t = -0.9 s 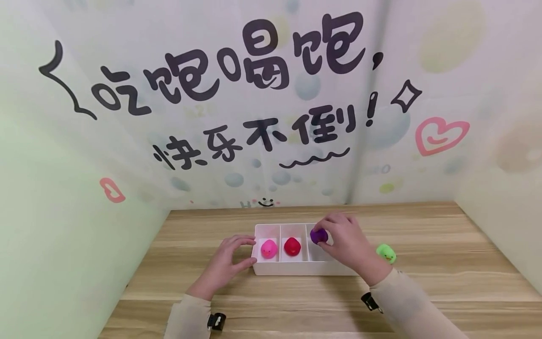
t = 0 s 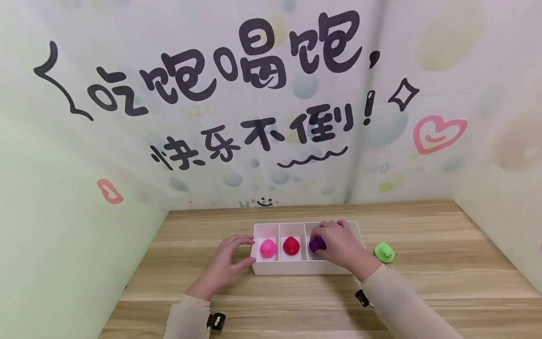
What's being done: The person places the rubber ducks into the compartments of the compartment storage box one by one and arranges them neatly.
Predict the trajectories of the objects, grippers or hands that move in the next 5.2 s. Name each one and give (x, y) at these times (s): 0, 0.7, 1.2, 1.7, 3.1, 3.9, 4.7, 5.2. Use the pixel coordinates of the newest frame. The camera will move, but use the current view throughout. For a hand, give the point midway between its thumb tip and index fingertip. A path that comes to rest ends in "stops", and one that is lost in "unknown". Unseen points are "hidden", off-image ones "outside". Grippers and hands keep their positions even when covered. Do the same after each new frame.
green rubber duck: (384, 252) (384, 252) (384, 252) hidden (384, 252) (388, 247) (380, 232) (363, 227)
right hand: (313, 247) (314, 248) (324, 241) (347, 232) (383, 254) (385, 249) (377, 233) (360, 230)

